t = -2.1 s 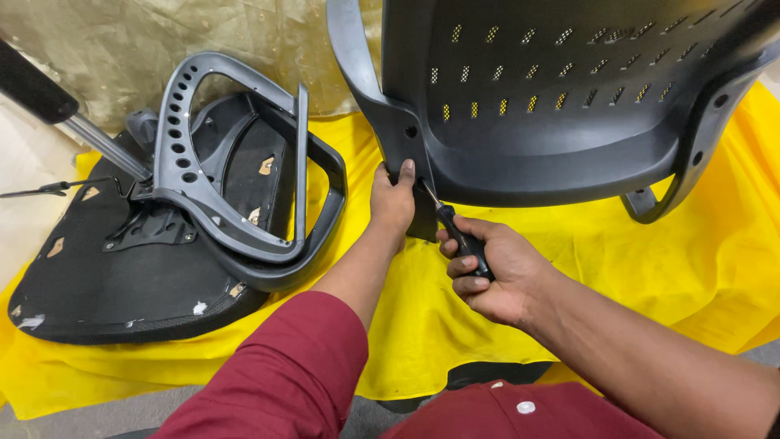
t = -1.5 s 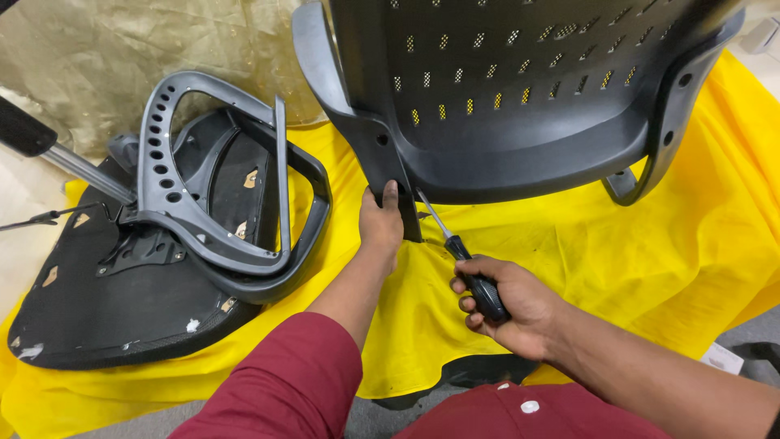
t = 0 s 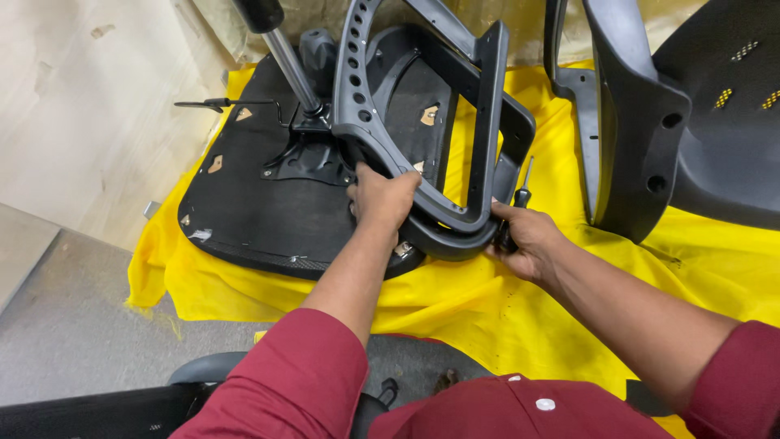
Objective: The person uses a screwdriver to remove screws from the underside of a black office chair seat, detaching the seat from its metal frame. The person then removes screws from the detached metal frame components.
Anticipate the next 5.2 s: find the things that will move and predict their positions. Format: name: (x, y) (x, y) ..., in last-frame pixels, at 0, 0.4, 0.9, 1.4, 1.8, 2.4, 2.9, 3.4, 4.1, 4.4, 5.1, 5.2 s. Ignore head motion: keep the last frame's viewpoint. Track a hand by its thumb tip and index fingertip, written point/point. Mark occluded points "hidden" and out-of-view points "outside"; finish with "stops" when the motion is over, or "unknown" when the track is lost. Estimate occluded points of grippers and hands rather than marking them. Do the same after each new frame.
short black-handled screwdriver: (518, 207) (540, 184) (626, 122) (718, 71) (636, 129) (629, 127) (602, 148) (560, 153) (591, 185) (597, 202) (608, 246) (623, 258)
black and grey loop armrest: (420, 116) (407, 128) (414, 111) (463, 106) (461, 102) (484, 115) (458, 124) (435, 127) (467, 114) (468, 100) (483, 107) (478, 104)
black and grey loop armrest: (469, 146) (468, 158) (505, 129) (574, 102) (542, 124) (544, 123) (525, 111) (506, 117) (556, 99) (557, 114) stops
left hand: (418, 181)/(361, 163) (383, 188)/(381, 180) (403, 202)/(402, 188) (423, 192)/(435, 181) (416, 182)/(433, 178) (461, 210)/(480, 207) (459, 189)/(474, 195) (456, 150)/(463, 163) (519, 157)/(507, 164) (504, 135)/(497, 144) (515, 180)/(493, 143) (516, 180)/(491, 143)
right hand: (492, 198)/(482, 204) (487, 204)/(505, 192) (528, 177)/(570, 140) (584, 147)/(645, 117) (548, 170)/(589, 131) (543, 169)/(583, 138) (534, 188)/(573, 172) (521, 197)/(558, 184) (562, 221)/(580, 222) (557, 233)/(578, 234) (571, 266)/(580, 275) (587, 277)/(598, 288)

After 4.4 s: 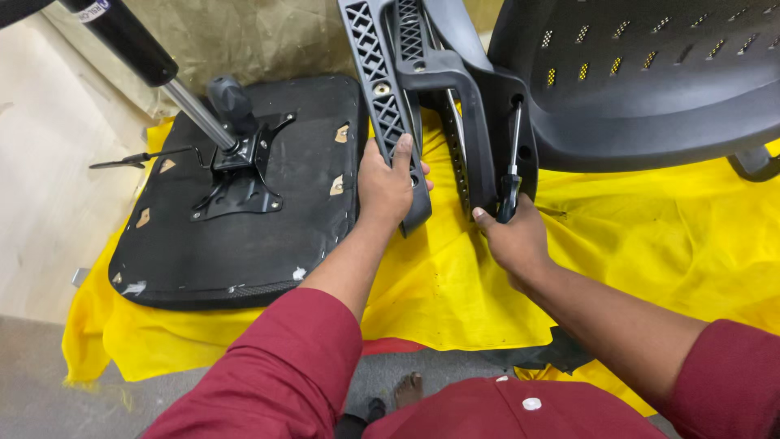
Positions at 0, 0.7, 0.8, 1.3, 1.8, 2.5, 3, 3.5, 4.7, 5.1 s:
short black-handled screwdriver: (512, 178) (514, 211) (533, 219) (605, 199) (567, 196) stops
black and grey loop armrest: (388, 110) (389, 111) (388, 110) (402, 119) (415, 116) (179, 177) stops
left hand: (406, 137)/(405, 146) (428, 175)/(402, 146) (429, 174)/(401, 146) (450, 201)/(400, 172) (500, 190)/(443, 141) (734, 147)/(684, 148) (776, 64)/(708, 112) (738, 120)/(709, 148) (709, 140)/(699, 167) (633, 197)/(632, 208)
right hand: (477, 213)/(495, 209) (496, 239)/(504, 245) (511, 246)/(523, 253) (585, 226)/(607, 200) (650, 196)/(653, 180) outside outside outside outside (771, 183)/(768, 183)

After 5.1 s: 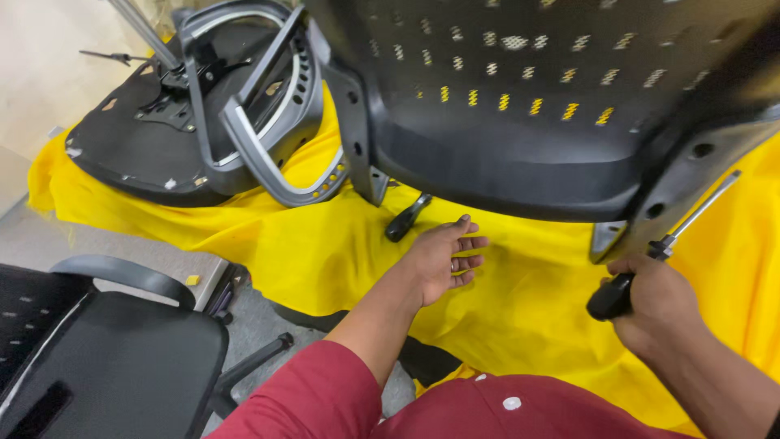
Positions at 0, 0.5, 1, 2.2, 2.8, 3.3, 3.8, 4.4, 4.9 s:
long black-handled flathead screwdriver: (658, 250) (398, 223) (314, 171) (338, 132) (351, 114) (339, 113) (314, 153) (293, 141) (273, 156)
black and grey loop armrest: (238, 98) (238, 98) (238, 98) (279, 85) (271, 85) (254, 86) (220, 83) (188, 66) (225, 59)
black and grey loop armrest: (290, 122) (290, 122) (326, 120) (304, 92) (314, 80) (305, 91) (280, 104) (270, 108) (259, 103)
left hand: (466, 218)/(477, 230) (286, 202)/(287, 198) (270, 184)/(273, 180) (289, 127)/(278, 116) (271, 111)/(276, 113) (249, 107)/(269, 117) (224, 107)/(242, 111) (190, 93)/(208, 92) (203, 74)/(252, 100)
right hand: (620, 261)/(623, 261) (378, 243)/(379, 242) (301, 183)/(307, 192) (310, 144)/(322, 138) (332, 122)/(351, 120) (330, 134)/(351, 126) (303, 167)/(315, 162) (282, 157)/(294, 152) (261, 176)/(283, 168)

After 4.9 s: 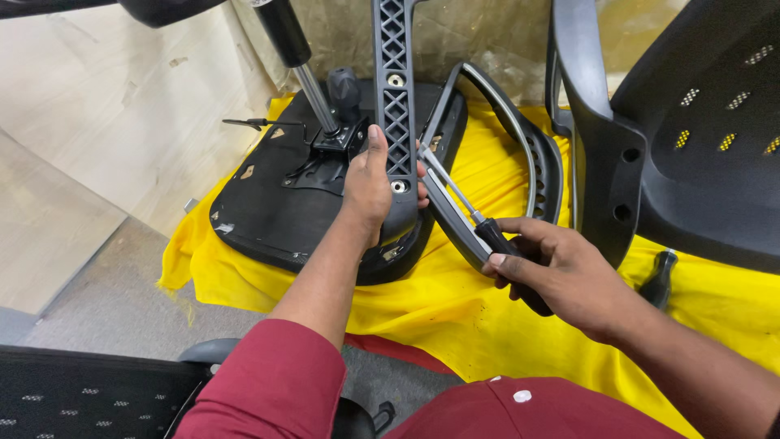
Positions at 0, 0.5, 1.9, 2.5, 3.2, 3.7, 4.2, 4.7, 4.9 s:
long black-handled flathead screwdriver: (487, 229) (500, 229) (474, 192) (490, 187) (502, 182) (490, 197) (483, 179) (478, 174) (475, 155)
black and grey loop armrest: (396, 104) (397, 106) (365, 109) (398, 105) (397, 111) (368, 111) (365, 103) (374, 86) (372, 83)
left hand: (372, 125)/(415, 154) (374, 128)/(423, 148) (350, 130)/(398, 150) (388, 131)/(427, 156) (384, 143)/(423, 172) (356, 133)/(402, 155) (351, 123)/(400, 142) (359, 111)/(405, 133) (360, 110)/(406, 135)
right hand: (488, 260)/(488, 243) (510, 248)/(510, 216) (506, 209)/(493, 182) (535, 191)/(524, 183) (537, 166)/(520, 167) (521, 187)/(502, 194) (514, 190)/(510, 179) (502, 197)/(500, 169) (519, 164)/(506, 146)

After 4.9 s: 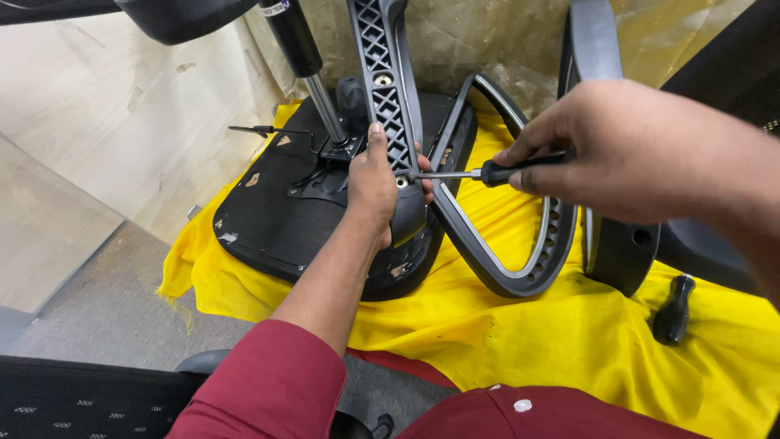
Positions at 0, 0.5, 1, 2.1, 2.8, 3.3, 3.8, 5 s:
long black-handled flathead screwdriver: (490, 174) (489, 191) (509, 200) (498, 203) (497, 210) (511, 212) (505, 216) (476, 210)
black and grey loop armrest: (386, 98) (374, 113) (418, 125) (425, 122) (405, 116) (411, 115) (402, 115) (382, 114)
left hand: (374, 124)/(419, 150) (362, 136)/(409, 157) (407, 148)/(446, 174) (417, 146)/(448, 178) (397, 143)/(433, 171) (406, 142)/(438, 171) (391, 136)/(426, 167) (372, 137)/(413, 159)
right hand: (535, 185)/(522, 166) (523, 196)/(525, 185) (537, 179)/(545, 195) (520, 198)/(526, 196) (517, 213)/(513, 200) (519, 232)/(517, 198) (517, 229)/(511, 216) (478, 227)/(490, 207)

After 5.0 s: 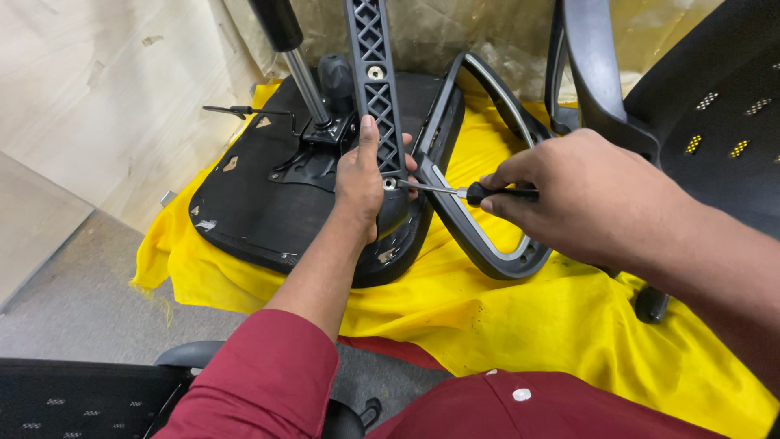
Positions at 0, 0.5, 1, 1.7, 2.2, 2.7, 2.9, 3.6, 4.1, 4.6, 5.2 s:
long black-handled flathead screwdriver: (477, 194) (471, 182) (475, 191) (463, 204) (470, 190) (466, 170) (439, 153) (383, 132) (385, 138) (385, 150) (391, 157)
black and grey loop armrest: (377, 93) (371, 97) (377, 90) (402, 87) (436, 89) (416, 85) (396, 77) (376, 58) (375, 61) (371, 57) (369, 70)
left hand: (366, 117)/(409, 141) (354, 123)/(399, 149) (360, 117)/(400, 150) (379, 98)/(399, 146) (392, 193)/(349, 142) (376, 153)/(327, 152) (355, 144)/(318, 140) (261, 101)/(275, 136) (260, 97)/(279, 136) (256, 96)/(277, 145) (253, 103)/(282, 130)
right hand: (479, 211)/(491, 191) (492, 195)/(483, 175) (493, 196)/(480, 189) (481, 226)/(467, 203) (489, 208)/(473, 188) (493, 188)/(467, 175) (462, 161)/(438, 160) (391, 172)/(419, 185) (407, 188)/(415, 187) (407, 196)/(413, 193) (407, 201)/(417, 200)

